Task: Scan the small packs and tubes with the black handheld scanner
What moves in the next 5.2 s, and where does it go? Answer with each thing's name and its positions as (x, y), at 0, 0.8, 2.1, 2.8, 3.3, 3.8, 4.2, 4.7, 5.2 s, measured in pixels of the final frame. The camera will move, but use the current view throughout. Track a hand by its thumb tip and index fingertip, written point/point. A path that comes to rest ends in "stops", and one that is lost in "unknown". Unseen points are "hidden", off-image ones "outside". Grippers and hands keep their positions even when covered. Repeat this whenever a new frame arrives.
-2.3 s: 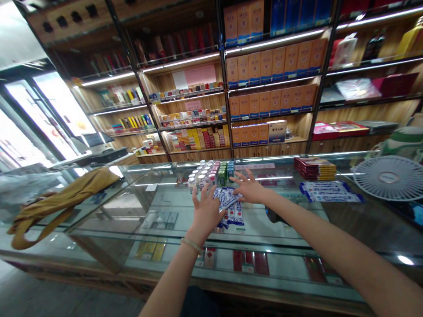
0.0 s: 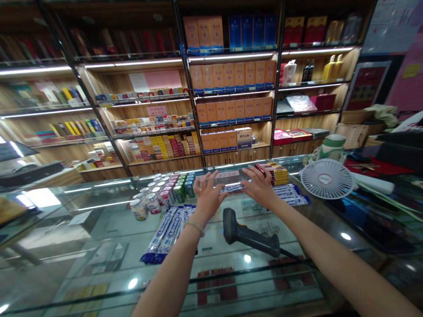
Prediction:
black handheld barcode scanner: (247, 236) (247, 236) (247, 236) (243, 230) (258, 209) (267, 207) (259, 208) (242, 216) (234, 223)
left hand: (226, 194)/(224, 188) (224, 192)/(225, 186) (219, 191)/(219, 184) stops
right hand: (243, 188)/(242, 185) (243, 187)/(243, 188) (240, 199)/(236, 181) (235, 240)/(241, 226) (247, 225)/(249, 211) (258, 222)/(260, 206) (256, 223)/(258, 212) (242, 225)/(241, 210) (234, 230)/(236, 219)

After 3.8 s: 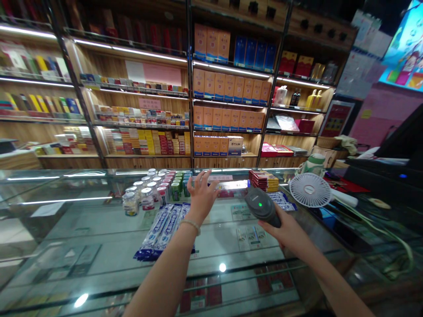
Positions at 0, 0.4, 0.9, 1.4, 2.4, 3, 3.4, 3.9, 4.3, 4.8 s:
black handheld barcode scanner: (264, 210) (257, 209) (240, 216) (232, 223) (242, 227) stops
right hand: (260, 221)/(260, 207) (256, 222)/(257, 213) (241, 225)/(242, 210) (232, 230)/(234, 219) (240, 193)/(239, 187) (244, 187)/(243, 184) (246, 187)/(243, 186) (245, 186)/(243, 186) (245, 188)/(244, 190) (246, 187)/(248, 184)

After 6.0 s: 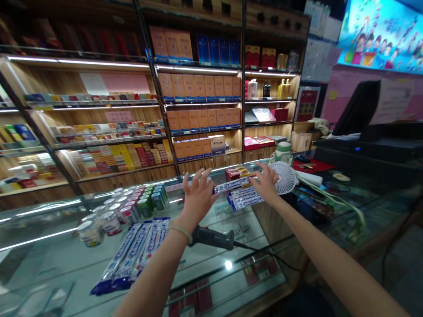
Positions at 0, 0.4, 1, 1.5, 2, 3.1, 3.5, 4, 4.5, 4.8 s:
long blue and white candy pack: (233, 184) (248, 190) (249, 191) (249, 193) (250, 198) stops
left hand: (216, 193)/(214, 188) (235, 200)/(234, 193) (240, 210)/(238, 202) (239, 211)/(238, 206) (240, 213)/(237, 193) (209, 201)/(206, 183) (175, 210)/(172, 193) (146, 228)/(142, 209) (150, 254)/(146, 237) (158, 264)/(151, 253)
right hand: (251, 177)/(251, 179) (267, 184)/(267, 185) (271, 193)/(271, 194) (269, 196)/(269, 196) (267, 193)/(266, 187) (233, 192)/(227, 178) (210, 198)/(204, 183) (173, 211)/(166, 196) (166, 228)/(154, 219) (168, 230)/(159, 230)

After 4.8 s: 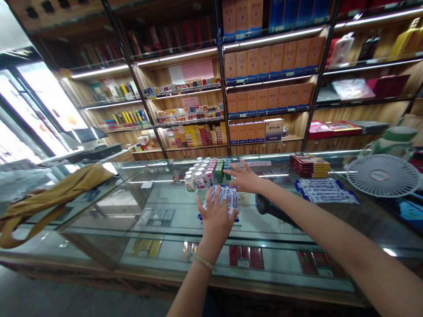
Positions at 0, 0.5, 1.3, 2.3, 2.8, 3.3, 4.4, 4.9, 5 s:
long blue and white candy pack: (224, 199) (226, 197) (230, 198) (250, 175) (267, 163) (267, 164) (269, 169) stops
left hand: (235, 210)/(229, 201) (236, 215)/(231, 203) (235, 213)/(233, 212) (236, 176)/(236, 178) (250, 162)/(250, 163) (249, 165)/(250, 166) (259, 171)/(258, 169) (259, 172)/(257, 171) (259, 172)/(259, 166)
right hand: (236, 190)/(231, 188) (237, 194)/(231, 193) (242, 190)/(239, 190) (263, 171)/(263, 171) (280, 162)/(280, 163) (278, 171)/(279, 162) (277, 171)/(276, 168) (279, 169)/(278, 169) (279, 168)/(279, 169)

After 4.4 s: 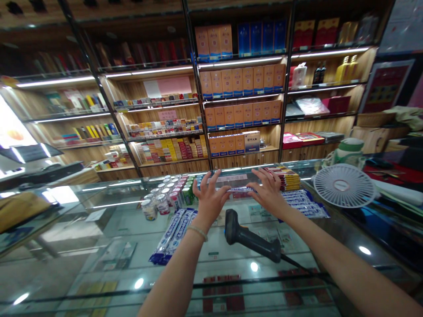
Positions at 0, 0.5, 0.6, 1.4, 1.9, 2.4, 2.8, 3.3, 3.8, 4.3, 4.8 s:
black handheld barcode scanner: (249, 238) (249, 238) (249, 238) (249, 238) (249, 238) (249, 238) (242, 230) (261, 209) (262, 212) (249, 221) (242, 226)
left hand: (229, 193)/(229, 190) (230, 193)/(228, 193) (230, 193)/(230, 186) (229, 195)/(228, 190) (225, 195)/(225, 189) (225, 195)/(224, 189) stops
right hand: (249, 191)/(248, 187) (250, 189)/(250, 188) (251, 188)/(251, 188) (250, 188)/(249, 187) (241, 213)/(239, 190) (236, 246)/(245, 224) (240, 239)/(244, 228) (258, 222)/(260, 210) (258, 227)/(262, 214) (248, 230)/(252, 217) (240, 237)/(246, 223)

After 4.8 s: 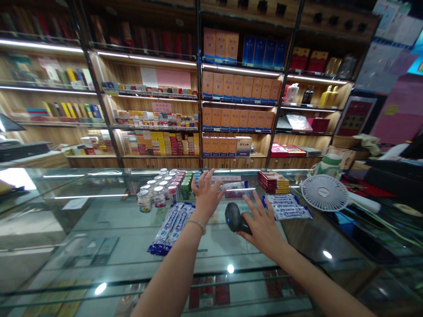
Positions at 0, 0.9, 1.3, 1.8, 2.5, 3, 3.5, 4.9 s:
black handheld barcode scanner: (239, 222) (245, 233) stops
long blue and white candy pack: (233, 186) (233, 185) (237, 187) (237, 184) (244, 182) (271, 177) (286, 183) (283, 195)
left hand: (224, 191)/(223, 186) (224, 191)/(223, 186) (227, 190)/(225, 188) (229, 191)/(225, 185) (227, 189)/(224, 182) (254, 186)/(253, 177) (270, 188)/(269, 183) (268, 201)/(267, 196)
right hand: (237, 231)/(244, 219) (248, 195)/(244, 184) (249, 188)/(247, 185) (253, 184)/(252, 183) (258, 180)/(261, 183) (288, 174)/(287, 177) (306, 181)/(304, 184) (300, 195)/(299, 193)

